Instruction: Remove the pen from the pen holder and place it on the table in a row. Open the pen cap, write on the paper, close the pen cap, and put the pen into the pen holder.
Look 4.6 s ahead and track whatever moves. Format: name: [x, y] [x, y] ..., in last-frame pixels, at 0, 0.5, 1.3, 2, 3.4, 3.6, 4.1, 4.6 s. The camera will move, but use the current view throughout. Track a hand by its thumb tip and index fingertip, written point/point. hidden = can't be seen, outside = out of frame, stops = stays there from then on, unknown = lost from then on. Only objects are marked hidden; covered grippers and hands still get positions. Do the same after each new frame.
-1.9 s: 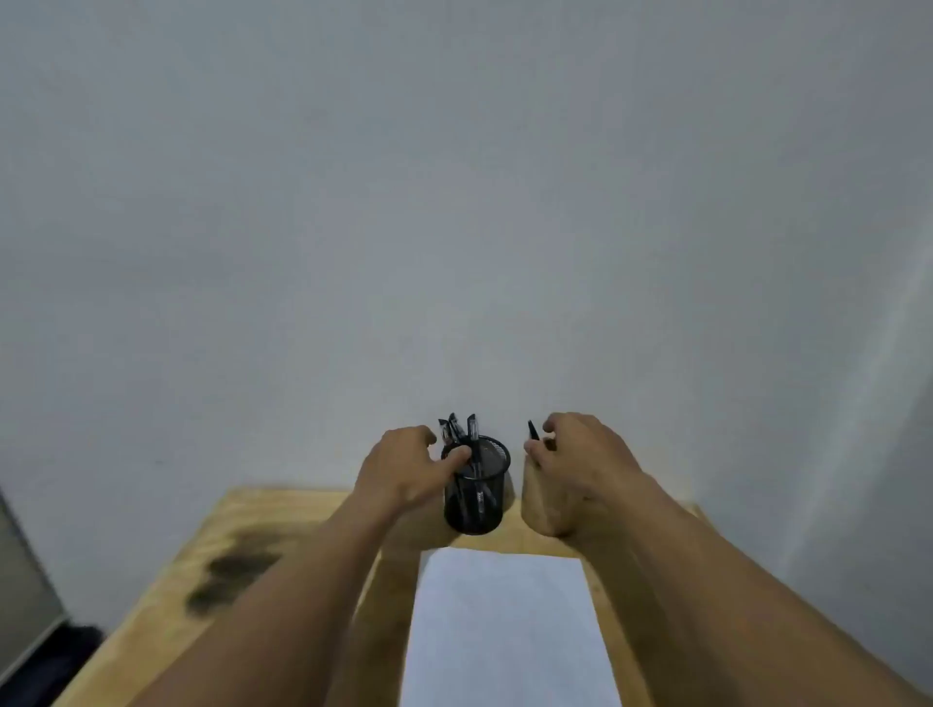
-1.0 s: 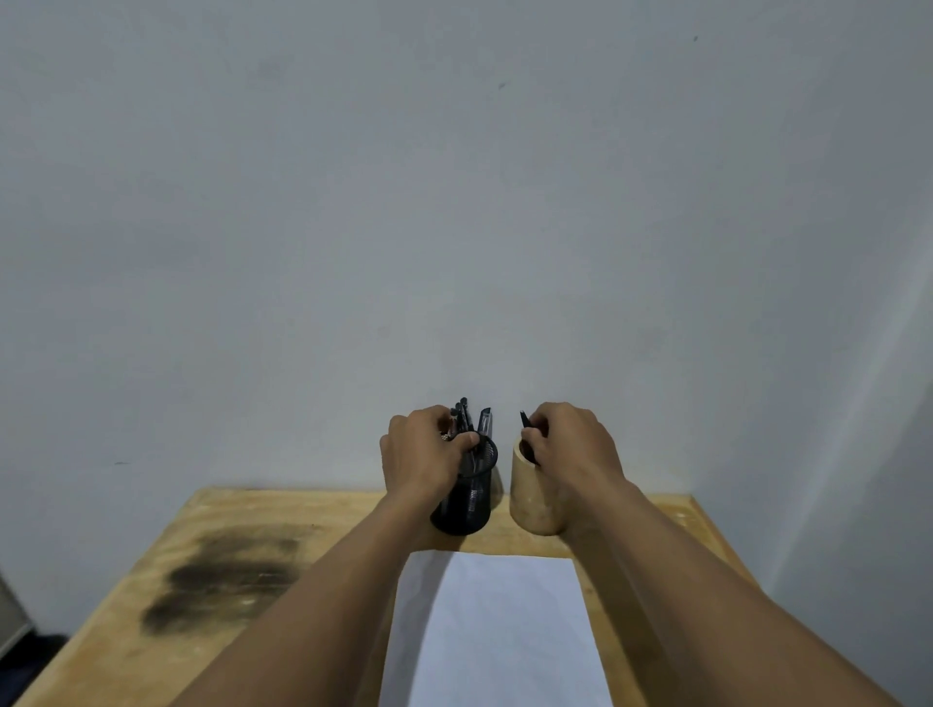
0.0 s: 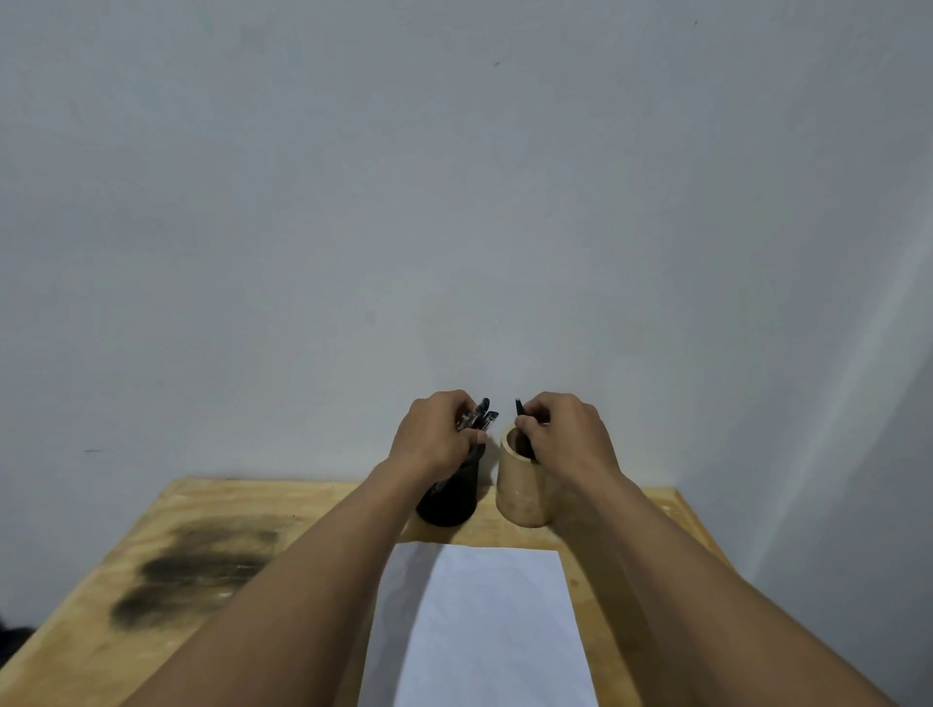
black pen: [520, 417] [541, 399] [266, 591] [234, 677] [256, 613] [267, 584] [339, 515] [428, 508]
bunch of clear gel pens: [477, 427] [460, 396] [143, 593] outside outside outside stops
clear gel pen with black grip: hidden hidden hidden [160, 692] [194, 686] stops
left hand: [485, 432]/[474, 423] [469, 371]/[460, 379] [204, 509]/[198, 520] [207, 608]/[168, 605] [200, 642]/[208, 643] [218, 593]/[237, 539] [302, 521]/[316, 511] [354, 525]/[367, 514]
right hand: [523, 416]/[519, 421] [545, 358]/[539, 351] [273, 517]/[280, 499] [247, 613]/[268, 597] [289, 631]/[272, 635] [307, 605]/[287, 597] [357, 532]/[363, 534] [387, 500]/[378, 528]

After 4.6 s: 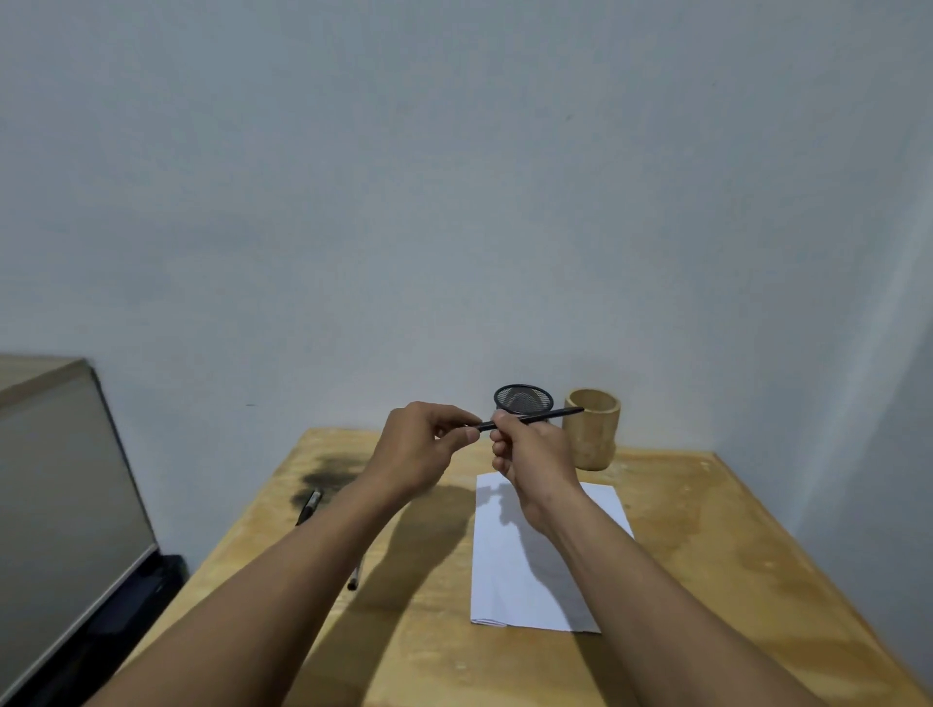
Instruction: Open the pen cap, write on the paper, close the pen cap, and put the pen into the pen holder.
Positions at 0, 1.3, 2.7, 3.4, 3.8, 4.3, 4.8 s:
black pen: [525, 418] [572, 474] [546, 462] [541, 467] [546, 465] [549, 464] [575, 449]
left hand: [474, 428]/[481, 423] [482, 465]/[485, 461] [507, 534]/[489, 480] [508, 532]/[489, 478] [508, 531]/[491, 478] [508, 533]/[491, 479] [484, 471]/[475, 448]
right hand: [495, 414]/[491, 430] [537, 473]/[529, 479] [509, 470]/[513, 480] [511, 478]/[514, 487] [518, 477]/[518, 487] [518, 479]/[520, 484] [552, 450]/[545, 460]

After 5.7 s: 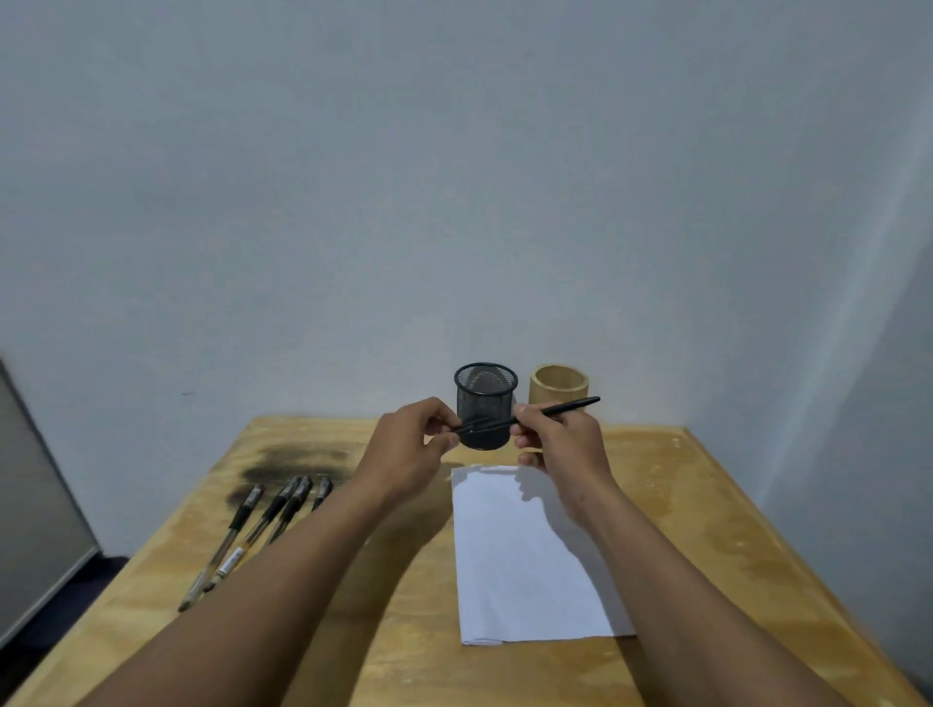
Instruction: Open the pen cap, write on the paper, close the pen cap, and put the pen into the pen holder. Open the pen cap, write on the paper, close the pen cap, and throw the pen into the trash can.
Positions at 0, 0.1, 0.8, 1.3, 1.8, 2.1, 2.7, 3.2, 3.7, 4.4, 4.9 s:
black pen: [539, 413] [546, 410] [550, 412] [534, 408] [568, 354] [606, 324] [553, 365] stops
clear gel pen with black grip: [321, 496] [321, 496] [321, 496] [321, 496] [321, 496] [321, 496] [321, 496] [321, 496] [321, 496] [333, 535] [497, 406]
left hand: [453, 436]/[455, 430] [457, 432]/[459, 425] [483, 415]/[490, 410] [469, 408]/[479, 405] [516, 388]/[520, 383] [581, 423]/[561, 404] [566, 417]/[537, 387] [517, 447]/[500, 429] [334, 526]/[305, 504] [304, 511]/[312, 520] [439, 433]/[433, 420]
right hand: [516, 407]/[512, 415] [523, 403]/[519, 410] [525, 408]/[527, 408] [549, 399]/[563, 391] [581, 379]/[570, 376] [601, 329]/[601, 321] [583, 355]/[572, 347] [528, 366]/[520, 359] [361, 487]/[354, 470] [346, 506]/[342, 508] [477, 411]/[480, 417]

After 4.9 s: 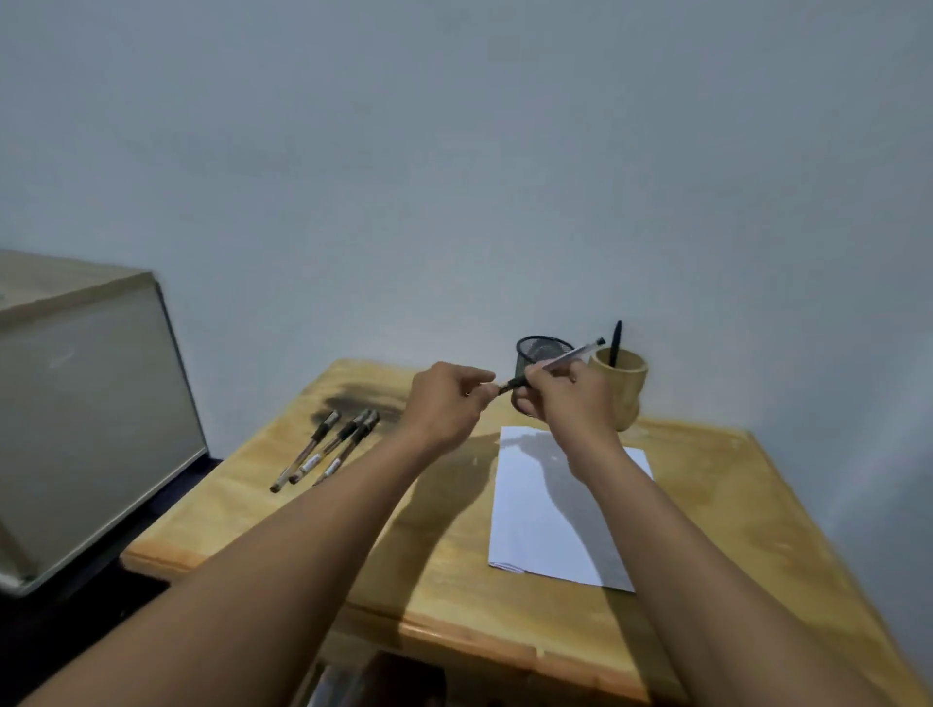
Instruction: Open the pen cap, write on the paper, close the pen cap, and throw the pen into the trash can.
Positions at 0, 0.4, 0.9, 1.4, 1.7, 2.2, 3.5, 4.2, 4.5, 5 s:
clear gel pen with black grip: [550, 366] [594, 384] [579, 389] [573, 393] [608, 403] [571, 432] [549, 428] [552, 429] [557, 429] [589, 416]
clear pen cap with black clip: hidden hidden hidden hidden [484, 400] [501, 417] [509, 426] stops
left hand: [494, 385]/[490, 375] [529, 390]/[532, 376] [512, 393]/[519, 390] [506, 399]/[513, 398] [472, 393]/[479, 391] [493, 414]/[496, 412] [503, 466]/[498, 433] [503, 466]/[498, 433] [503, 466]/[498, 434] [505, 458]/[504, 434]
right hand: [531, 370]/[533, 376] [566, 371]/[566, 379] [549, 379]/[543, 391] [544, 384]/[540, 396] [582, 389]/[571, 401] [545, 425]/[535, 433] [517, 431]/[518, 442] [524, 433]/[528, 443] [527, 432]/[530, 443] [559, 418]/[560, 431]

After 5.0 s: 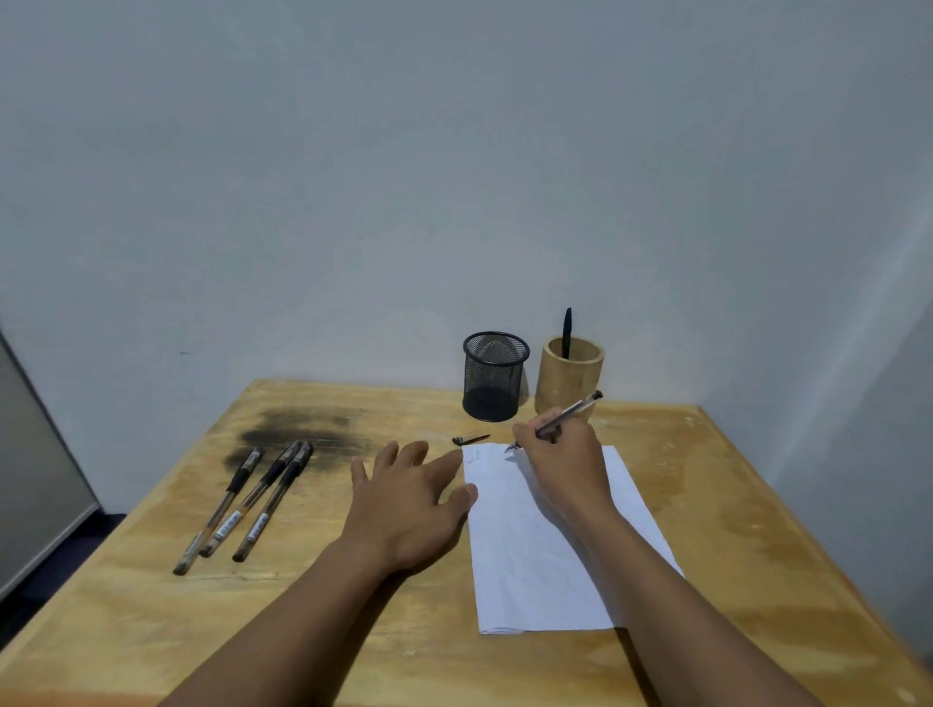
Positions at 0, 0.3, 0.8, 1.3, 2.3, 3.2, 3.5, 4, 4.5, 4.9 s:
clear gel pen with black grip: [555, 420] [561, 411] [561, 398] [572, 384] [613, 386] [904, 499] [930, 612] outside hidden hidden
clear pen cap with black clip: [469, 439] [473, 439] [479, 405] hidden hidden hidden hidden hidden hidden hidden
left hand: [469, 480]/[462, 449] [462, 422]/[457, 419] [468, 406]/[474, 409] [498, 388]/[510, 390] [562, 369]/[569, 376] [883, 572]/[815, 525] [884, 604]/[829, 541] [922, 646]/[831, 543] outside/[840, 540] [918, 634]/[827, 546]
right hand: [523, 424]/[524, 438] [537, 408]/[527, 423] [535, 393]/[532, 397] [547, 379]/[549, 380] [609, 386]/[618, 343] [922, 511]/[912, 502] outside outside outside outside

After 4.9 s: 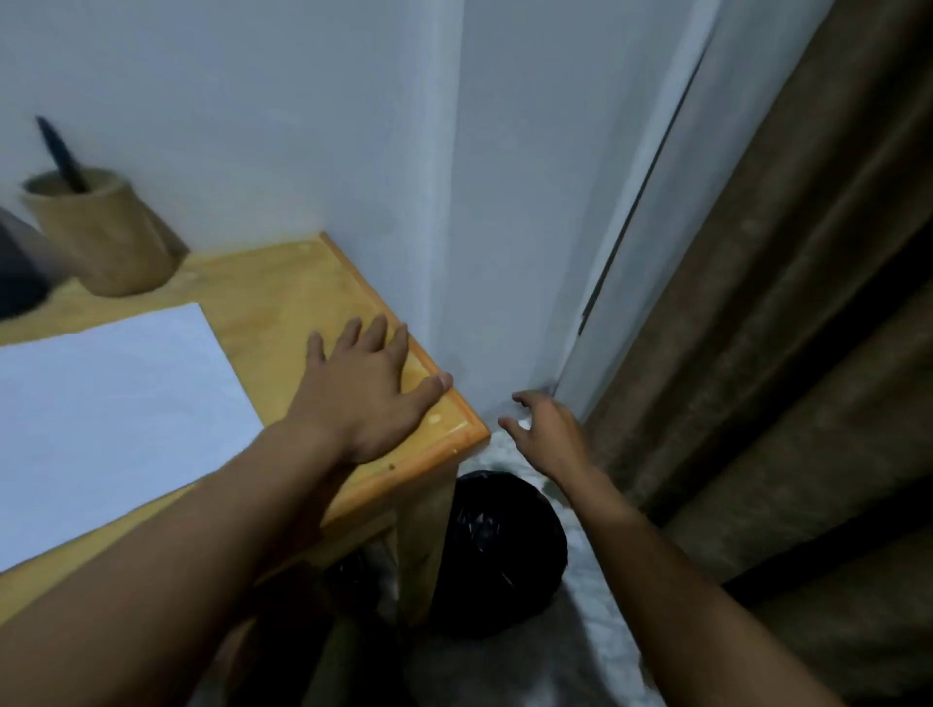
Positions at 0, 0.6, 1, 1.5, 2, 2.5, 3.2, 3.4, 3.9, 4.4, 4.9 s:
left hand: [445, 371]/[406, 328] [25, 321]/outside outside outside outside outside outside outside outside outside outside
right hand: [500, 420]/[514, 398] [211, 295]/[228, 256] outside outside outside outside outside outside outside outside outside

